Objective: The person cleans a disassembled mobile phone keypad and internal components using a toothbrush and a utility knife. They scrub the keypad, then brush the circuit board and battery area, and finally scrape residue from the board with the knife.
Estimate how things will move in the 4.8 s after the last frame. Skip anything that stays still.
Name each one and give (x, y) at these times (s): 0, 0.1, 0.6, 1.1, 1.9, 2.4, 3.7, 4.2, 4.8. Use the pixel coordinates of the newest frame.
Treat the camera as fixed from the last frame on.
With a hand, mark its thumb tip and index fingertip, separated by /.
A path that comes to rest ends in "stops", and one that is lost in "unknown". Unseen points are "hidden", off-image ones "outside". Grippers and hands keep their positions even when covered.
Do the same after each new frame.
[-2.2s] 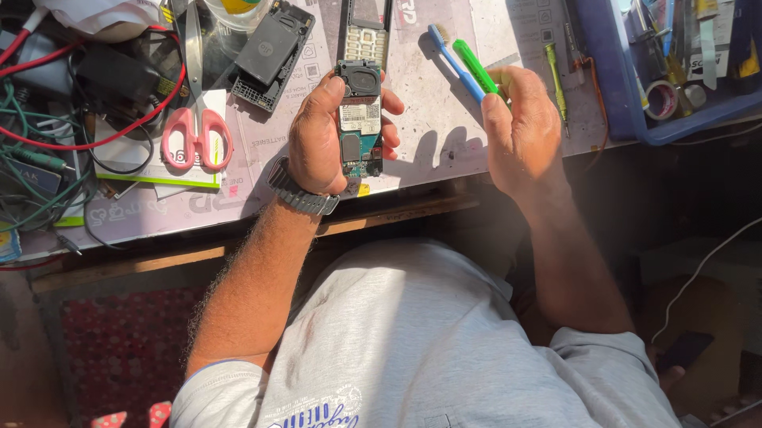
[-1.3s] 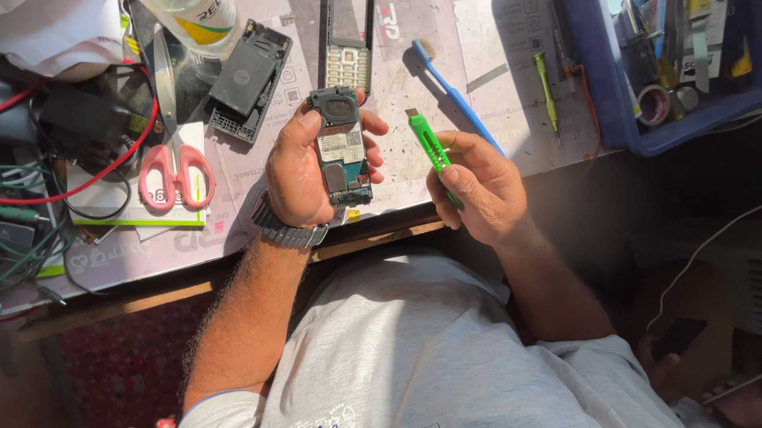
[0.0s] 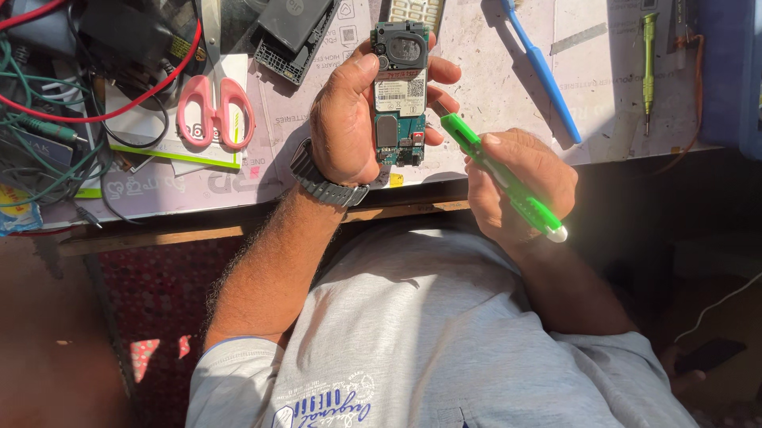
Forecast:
green utility knife: (500, 174) (496, 175) (493, 174) (487, 181) (485, 149) (483, 145) (482, 152) (475, 177) (483, 149)
left hand: (366, 61)/(424, 43) (365, 63)/(427, 39) (363, 63)/(425, 40) (363, 51)/(413, 48) (365, 59)/(422, 46) (366, 56)/(423, 38) (359, 51)/(417, 35) (355, 48)/(410, 33) (355, 45)/(407, 37)
right hand: (472, 156)/(495, 130) (468, 162)/(486, 132) (470, 169)/(484, 138) (464, 178)/(469, 151) (464, 151)/(463, 126) (471, 145)/(462, 125) (466, 153)/(460, 137) (454, 172)/(455, 152) (467, 146)/(462, 134)

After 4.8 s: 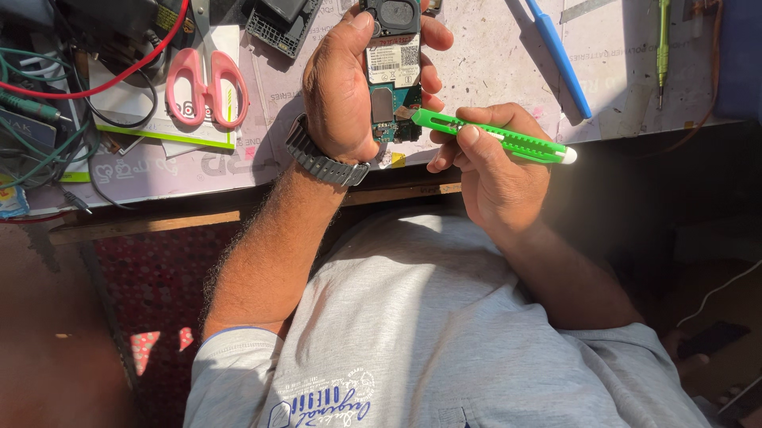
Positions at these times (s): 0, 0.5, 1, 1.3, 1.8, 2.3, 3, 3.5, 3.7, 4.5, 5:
green utility knife: (489, 136) (507, 156) (525, 146) (526, 152) (528, 153) (525, 147) (516, 156) (501, 161) (493, 166) (486, 161) (475, 161)
left hand: (356, 21)/(412, 13) (356, 15)/(421, 31) (356, 9)/(411, 25) (350, 14)/(405, 31) (352, 15)/(410, 32) (353, 16)/(412, 38) (351, 18)/(409, 34) (350, 15)/(409, 34) (349, 18)/(408, 39) (353, 17)/(415, 38) (356, 15)/(415, 36)
right hand: (473, 132)/(467, 119) (485, 155)/(493, 130) (500, 143)/(515, 123) (503, 155)/(513, 130) (510, 159)/(518, 128) (514, 151)/(517, 124) (498, 158)/(505, 132) (479, 157)/(486, 134) (485, 166)/(475, 153) (474, 152)/(465, 145) (440, 157)/(451, 145)

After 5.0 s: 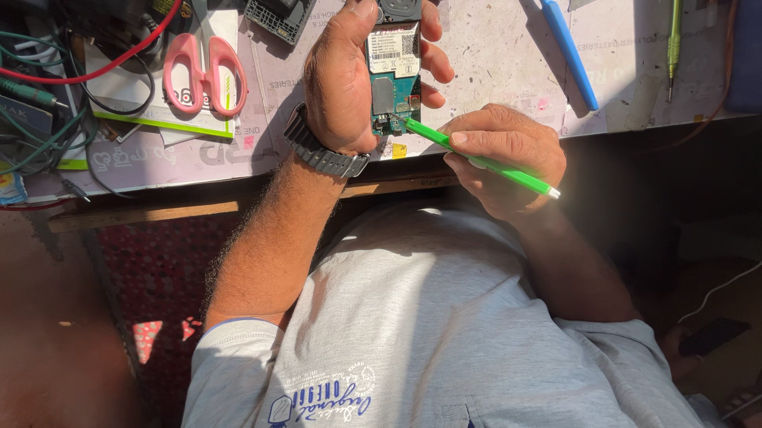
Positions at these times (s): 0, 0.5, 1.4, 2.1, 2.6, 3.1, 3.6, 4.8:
green utility knife: (479, 157) (458, 173) (492, 158) (488, 123) (480, 138) (490, 117) (488, 141) (484, 140)
left hand: (358, 6)/(418, 28) (363, 9)/(412, 12) (360, 8)/(415, 11) (359, 5)/outside (360, 10)/outside (364, 12)/outside (363, 9)/outside (359, 5)/outside
right hand: (443, 153)/(454, 140) (431, 171)/(431, 160) (457, 151)/(472, 129) (469, 122)/(475, 107) (460, 142)/(470, 116) (472, 115)/(475, 101) (463, 142)/(473, 116) (459, 140)/(468, 117)

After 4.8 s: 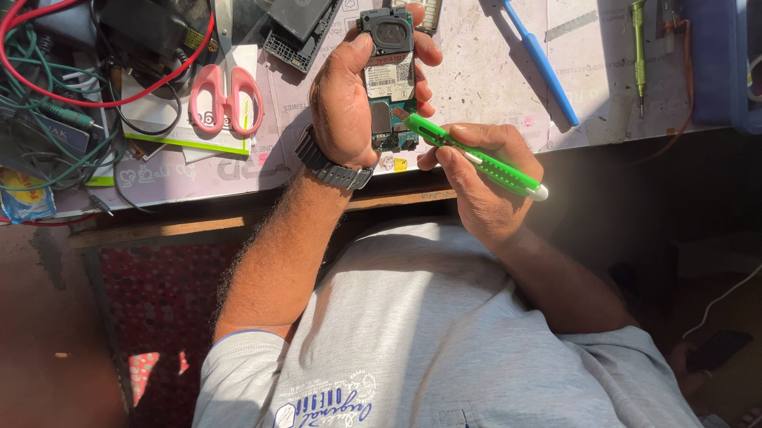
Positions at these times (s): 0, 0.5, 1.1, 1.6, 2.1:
green utility knife: (473, 155) (473, 135) (477, 134) (478, 143) (478, 134)
right hand: (450, 156)/(458, 135) (460, 133)/(460, 122) (458, 134)/(464, 117) (456, 141)/(464, 123) (460, 130)/(464, 116)

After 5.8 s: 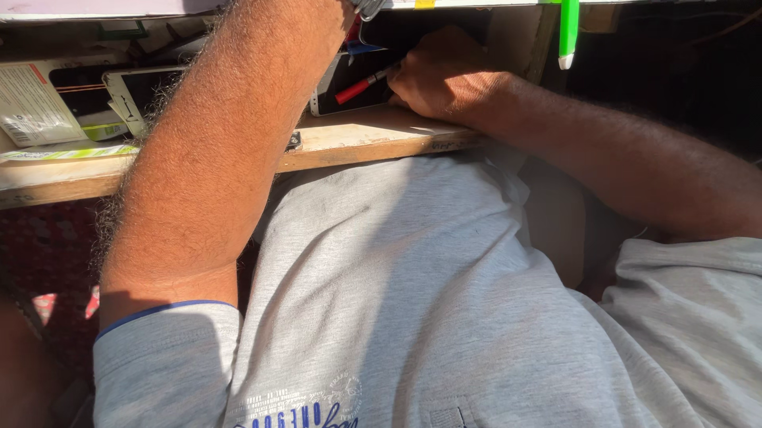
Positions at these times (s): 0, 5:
right hand: (394, 97)/(407, 83) (427, 70)/(457, 95)

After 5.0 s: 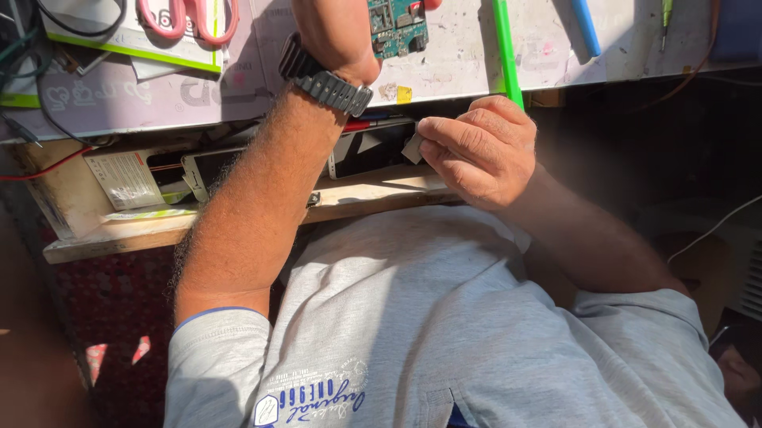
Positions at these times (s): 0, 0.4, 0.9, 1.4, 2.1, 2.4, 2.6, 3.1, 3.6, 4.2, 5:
phone circuit board with speaker: (393, 10) outside (325, 43) (341, 47) (409, 70) (407, 14) (419, 7) outside (479, 6) (484, 10) (490, 11)
green utility knife: (505, 48) (505, 48) (505, 48) (505, 48) (505, 48) (505, 48) (505, 48) (505, 48) (596, 59) (733, 13) (644, 26)
small grey metal shield cover: (414, 147) outside hidden hidden hidden hidden hidden hidden hidden hidden hidden
wooden drawer: (292, 178) (292, 178) (292, 178) (292, 178) (325, 179) (327, 167) (318, 162) hidden hidden hidden hidden
left hand: outside outside outside outside/(355, 18) (376, 3)/(416, 58) outside unknown
right hand: (418, 136)/(437, 152) outside outside (452, 263)/(442, 254) (377, 232)/(363, 212) (373, 210)/(365, 192) (361, 201)/(354, 182) (374, 218)/(367, 200) (530, 75)/(550, 75) (601, 65)/(588, 44) (548, 73)/(573, 44)

